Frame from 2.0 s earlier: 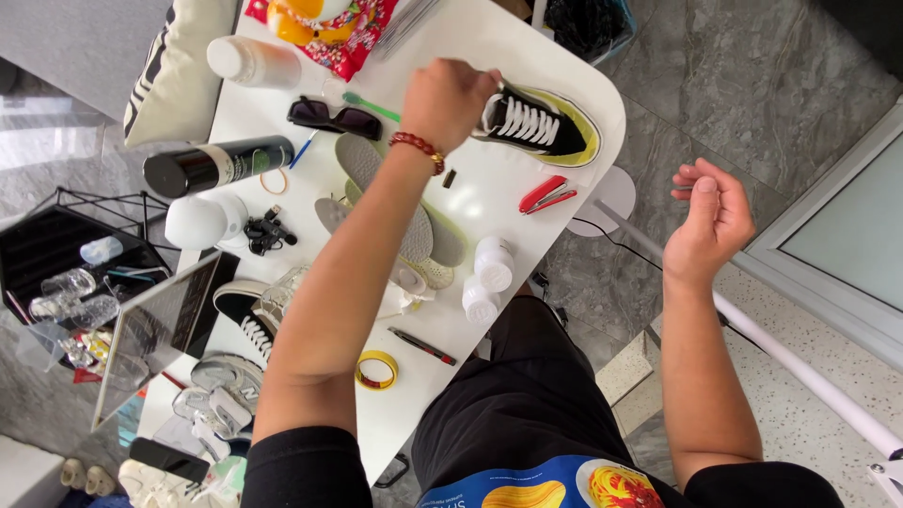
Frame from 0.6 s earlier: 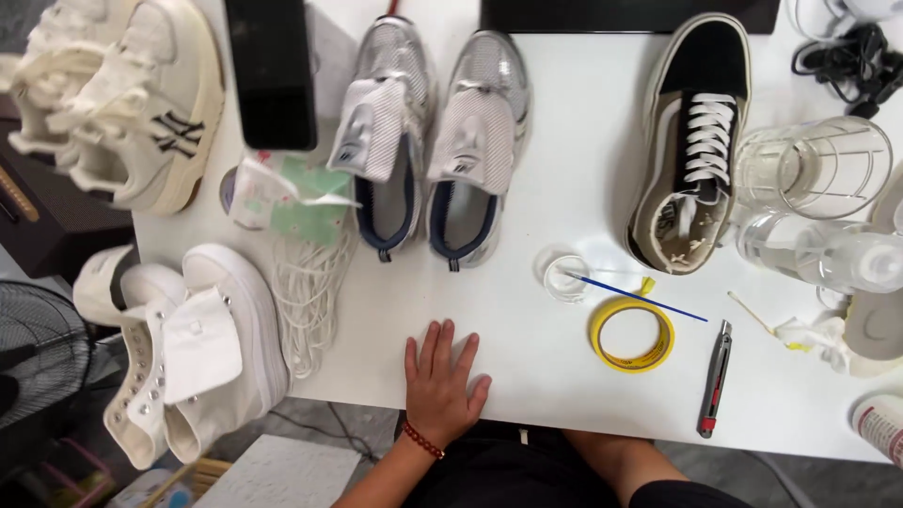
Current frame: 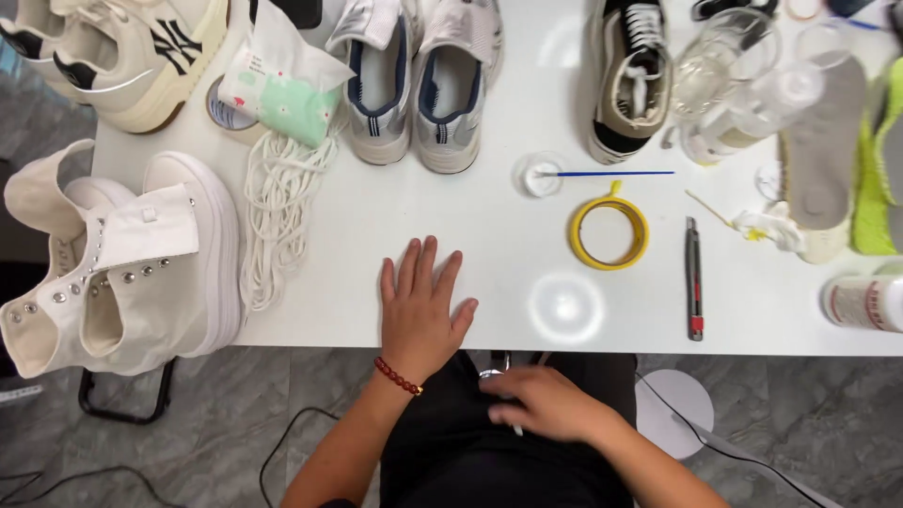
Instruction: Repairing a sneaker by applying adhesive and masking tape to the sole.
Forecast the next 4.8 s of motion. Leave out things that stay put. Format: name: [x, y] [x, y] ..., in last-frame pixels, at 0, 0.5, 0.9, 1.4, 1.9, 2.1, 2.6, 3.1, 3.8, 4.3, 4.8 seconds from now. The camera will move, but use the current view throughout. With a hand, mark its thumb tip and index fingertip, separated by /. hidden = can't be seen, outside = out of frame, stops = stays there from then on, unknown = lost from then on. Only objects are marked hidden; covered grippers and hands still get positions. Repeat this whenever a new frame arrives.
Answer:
yellow masking tape roll: [608, 233] [599, 245] [573, 337] [572, 392] [572, 327] [555, 315] [582, 379] [592, 394] [590, 411] [599, 409] [599, 412]
left hand: [473, 302]/[455, 256] [515, 322]/[500, 271] [521, 333]/[520, 300] [535, 350]/[549, 345] [536, 298]/[546, 284] [532, 283]/[542, 275] [579, 343]/[585, 335] [592, 357]/[596, 353] [598, 380]/[599, 373] [598, 372]/[599, 367] [599, 368]/[598, 362]
right hand: [498, 403]/[493, 378] [582, 288]/[595, 269] [586, 368]/[582, 353] [595, 426]/[592, 413] [592, 365]/[585, 352] [571, 364]/[567, 352] [600, 348]/[592, 337] [602, 358]/[604, 358] [614, 377]/[604, 371] [615, 367]/[616, 367] [616, 370]/[612, 356]

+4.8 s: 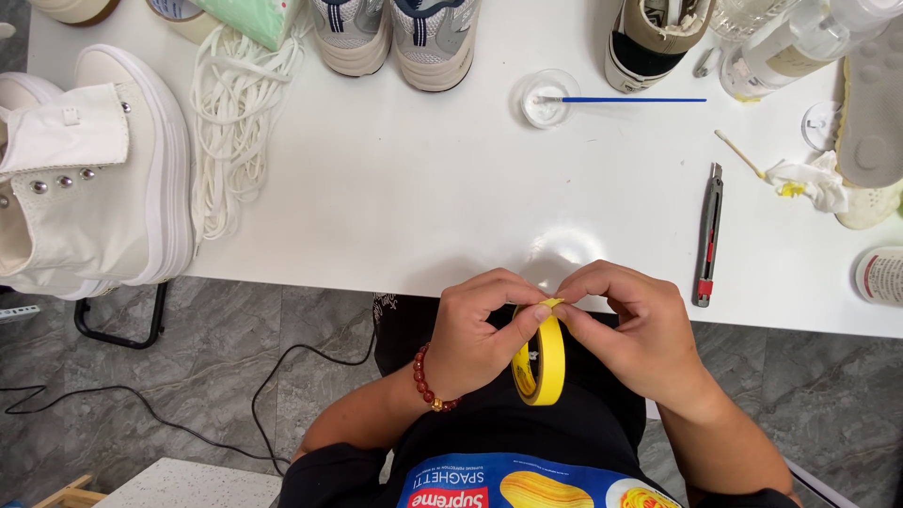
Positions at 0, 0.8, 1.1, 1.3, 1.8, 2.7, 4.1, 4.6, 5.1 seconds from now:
yellow masking tape roll: [539, 358] [538, 357] [529, 344] [555, 339] [551, 337] [571, 288] [577, 281] [629, 312] [598, 331]
black and tan sneaker with white laces: [657, 35] [657, 35] [657, 35] [657, 35] [657, 35] [657, 35] outside [548, 194] [510, 282]
small clear cup of white adhesive: [546, 100] [546, 100] [546, 100] [546, 100] [546, 100] [503, 67] outside stops
thin blue paintbrush: [626, 100] [626, 100] [626, 100] [626, 100] [626, 100] [552, 24] outside stops
left hand: [545, 309]/[545, 303] [527, 305]/[524, 300] [528, 296]/[529, 290] [544, 290]/[545, 282] [569, 289]/[572, 272] [511, 102]/[497, 5] outside [477, 215]/[503, 157] [461, 293]/[456, 235]
right hand: [564, 315]/[561, 299] [587, 302]/[583, 262] [592, 287]/[594, 264] [578, 283]/[572, 261] [568, 307]/[555, 293] [593, 260]/[590, 260] [594, 259]/[593, 260] [655, 250]/[638, 262] [616, 257]/[606, 275]

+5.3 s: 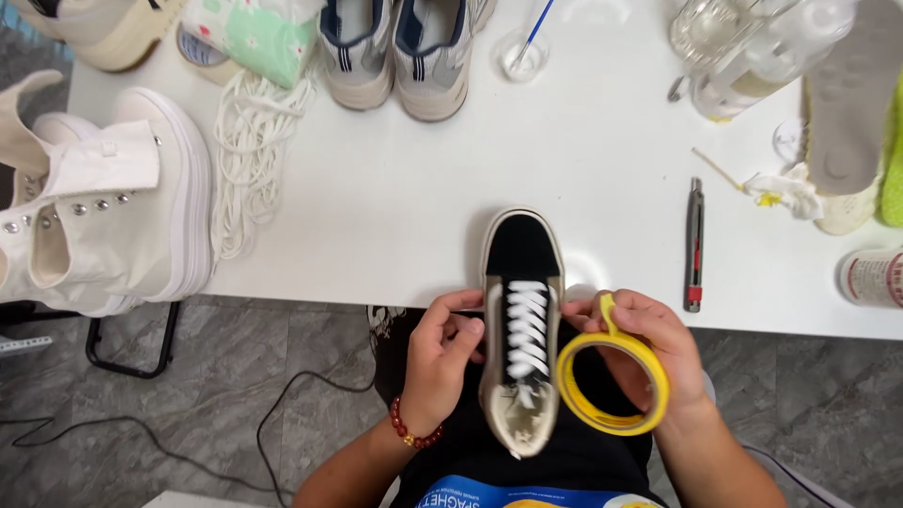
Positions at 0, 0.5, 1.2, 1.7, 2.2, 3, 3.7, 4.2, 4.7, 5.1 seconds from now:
yellow masking tape roll: [612, 382] [642, 427] [631, 437] [606, 442] [595, 447] [587, 451] [584, 451] stops
black and tan sneaker with white laces: [521, 330] [530, 367] [545, 363] [533, 356] [531, 344] [531, 334] stops
left hand: [479, 323]/[477, 287] [517, 300]/[511, 278] [539, 343]/[540, 290] [526, 346]/[532, 302] [529, 355]/[530, 311] [528, 358]/[531, 317] [532, 363]/[539, 339] [538, 379]/[534, 336] [542, 409]/[534, 338] [544, 406]/[546, 338]
right hand: [619, 307]/[610, 328] [625, 348]/[623, 374] [609, 359]/[595, 377] [567, 362]/[573, 383] [564, 365]/[563, 382] [557, 362]/[555, 383] [553, 363]/[549, 380] stops

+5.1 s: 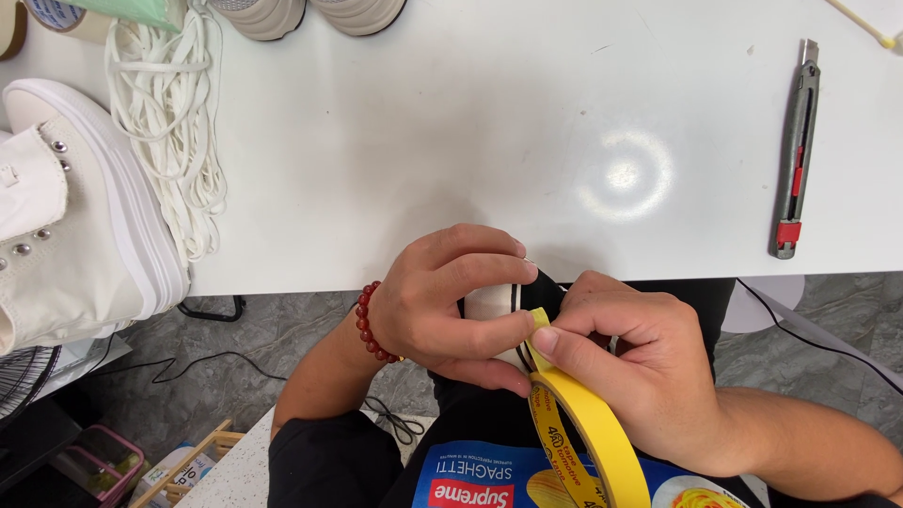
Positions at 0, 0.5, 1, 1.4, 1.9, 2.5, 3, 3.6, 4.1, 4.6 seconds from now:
yellow masking tape roll: [588, 444] [585, 444] [585, 440] [588, 435] [588, 435] [582, 435] [580, 434] [590, 433] [625, 397] [615, 426]
black and tan sneaker with white laces: [515, 308] [512, 306] [515, 305] [522, 310] [521, 306] [519, 305] [517, 301] [532, 302] [552, 314] [563, 319]
left hand: [537, 399]/[531, 321] [526, 405]/[515, 315] [535, 401]/[526, 328] [519, 404]/[512, 312] [526, 400]/[515, 309] [533, 401]/[517, 311] [534, 400]/[531, 319] [543, 389]/[527, 311] [542, 384]/[522, 300] [537, 379]/[515, 301]
right hand: [547, 338]/[547, 357] [542, 341]/[542, 356] [542, 344]/[545, 356] [531, 347]/[541, 356] [543, 332]/[546, 346] [539, 332]/[544, 348] [538, 333]/[545, 348] [541, 336]/[542, 343] [633, 447]/[631, 342] [602, 462]/[612, 374]

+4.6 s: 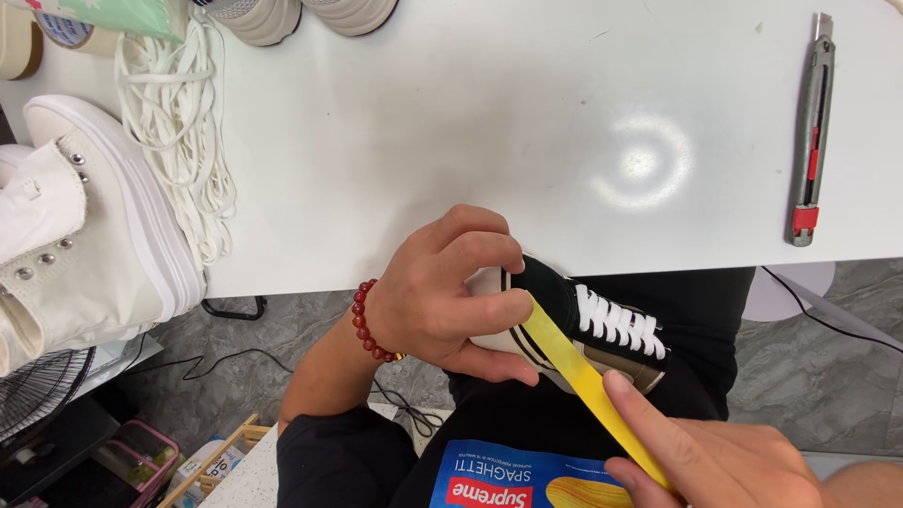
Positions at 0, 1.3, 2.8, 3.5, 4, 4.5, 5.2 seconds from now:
yellow masking tape roll: [628, 430] [592, 419] [562, 409] [573, 423] stops
black and tan sneaker with white laces: [567, 325] [523, 325] [519, 323] [505, 326] stops
left hand: [541, 384]/[518, 306] [530, 381]/[500, 327] [503, 363]/[474, 327] [500, 358]/[464, 327] [505, 364]/[469, 335] [516, 363]/[468, 341] [514, 358]/[469, 344]
right hand: [615, 466]/[625, 377] [548, 364]/[542, 326] [535, 371]/[536, 351] [536, 364]/[531, 359] [543, 368]/[531, 359] [539, 365]/[535, 356] [536, 354]/[544, 352]

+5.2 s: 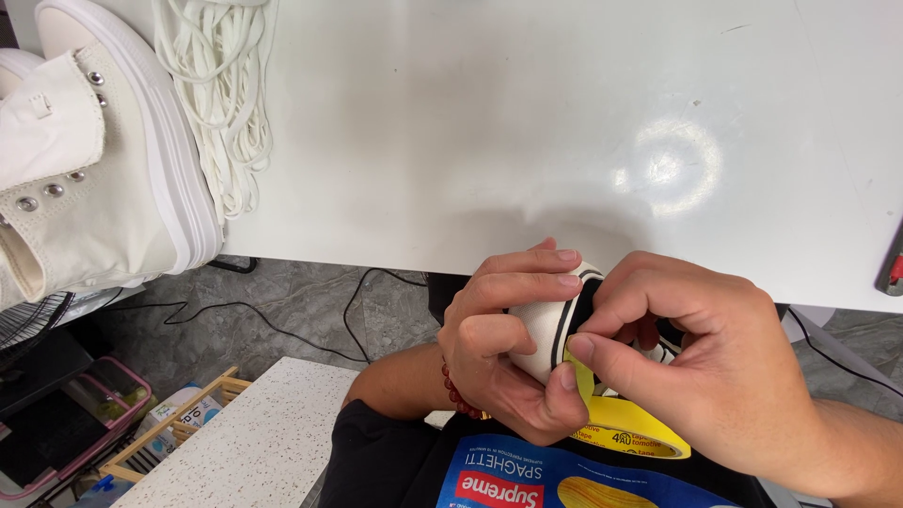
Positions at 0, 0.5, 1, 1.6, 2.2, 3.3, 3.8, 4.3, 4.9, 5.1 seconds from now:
yellow masking tape roll: [625, 428] [626, 428] [609, 427] [613, 418] [613, 418] [601, 414] [592, 411] [591, 402] [596, 408] [600, 407]
black and tan sneaker with white laces: [567, 323] [568, 323] [598, 332] [600, 321] [595, 323] [593, 327] [590, 316] stops
left hand: [573, 351]/[528, 332] [567, 354]/[532, 334] [549, 367]/[571, 327] [566, 370]/[579, 340] [566, 368]/[581, 331] [552, 358]/[577, 311] [558, 347]/[552, 340] [560, 338]/[547, 338] [547, 313]/[550, 308] [544, 325]/[546, 319]
right hand: [588, 348]/[598, 347] [582, 350]/[600, 348] [604, 379]/[619, 347] [593, 381]/[604, 382] [590, 380]/[606, 381] [592, 379]/[614, 371] [578, 379]/[600, 364] [584, 372]/[595, 372] [578, 371]/[583, 379] [579, 373]/[587, 380]

